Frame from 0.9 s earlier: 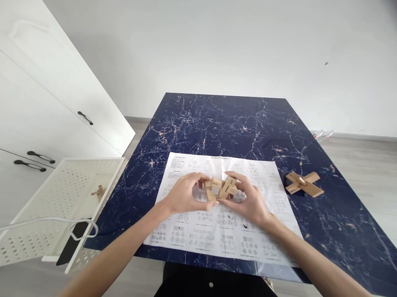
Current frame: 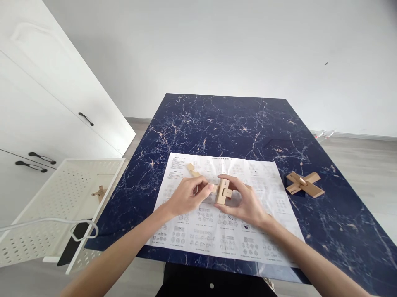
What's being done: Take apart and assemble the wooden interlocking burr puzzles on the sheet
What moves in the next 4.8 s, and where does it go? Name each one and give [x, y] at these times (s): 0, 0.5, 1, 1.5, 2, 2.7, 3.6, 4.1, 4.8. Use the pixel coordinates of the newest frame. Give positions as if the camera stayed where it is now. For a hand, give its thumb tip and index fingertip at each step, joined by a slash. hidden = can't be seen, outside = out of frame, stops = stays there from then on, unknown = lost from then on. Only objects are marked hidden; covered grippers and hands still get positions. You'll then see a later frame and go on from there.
notched light wooden puzzle piece: [193, 171] [193, 171] [193, 171] [193, 171] [193, 171] [193, 171] [186, 171] [174, 170] [173, 169]
notched light wooden puzzle piece: [222, 191] [222, 191] [220, 189] [222, 196] [206, 195] [185, 181] [183, 174] [169, 173] [168, 170]
notched light wooden puzzle piece: [223, 191] [221, 192] [228, 191] [232, 202] [239, 182] [197, 171] [191, 168] [179, 167] [178, 166]
left hand: [214, 186]/[208, 195] [215, 185]/[207, 196] [216, 184]/[212, 198] [217, 190]/[222, 201] [197, 190]/[191, 205] [182, 169]/[177, 175] [197, 176]/[190, 162] [183, 180]/[177, 162] [191, 209]/[194, 211]
right hand: [215, 203]/[217, 179] [215, 202]/[217, 179] [224, 209]/[224, 176] [229, 227]/[229, 185] [237, 208]/[230, 164] [200, 183]/[191, 168] [257, 221]/[249, 207] [266, 216]/[259, 208] [310, 186]/[308, 199]

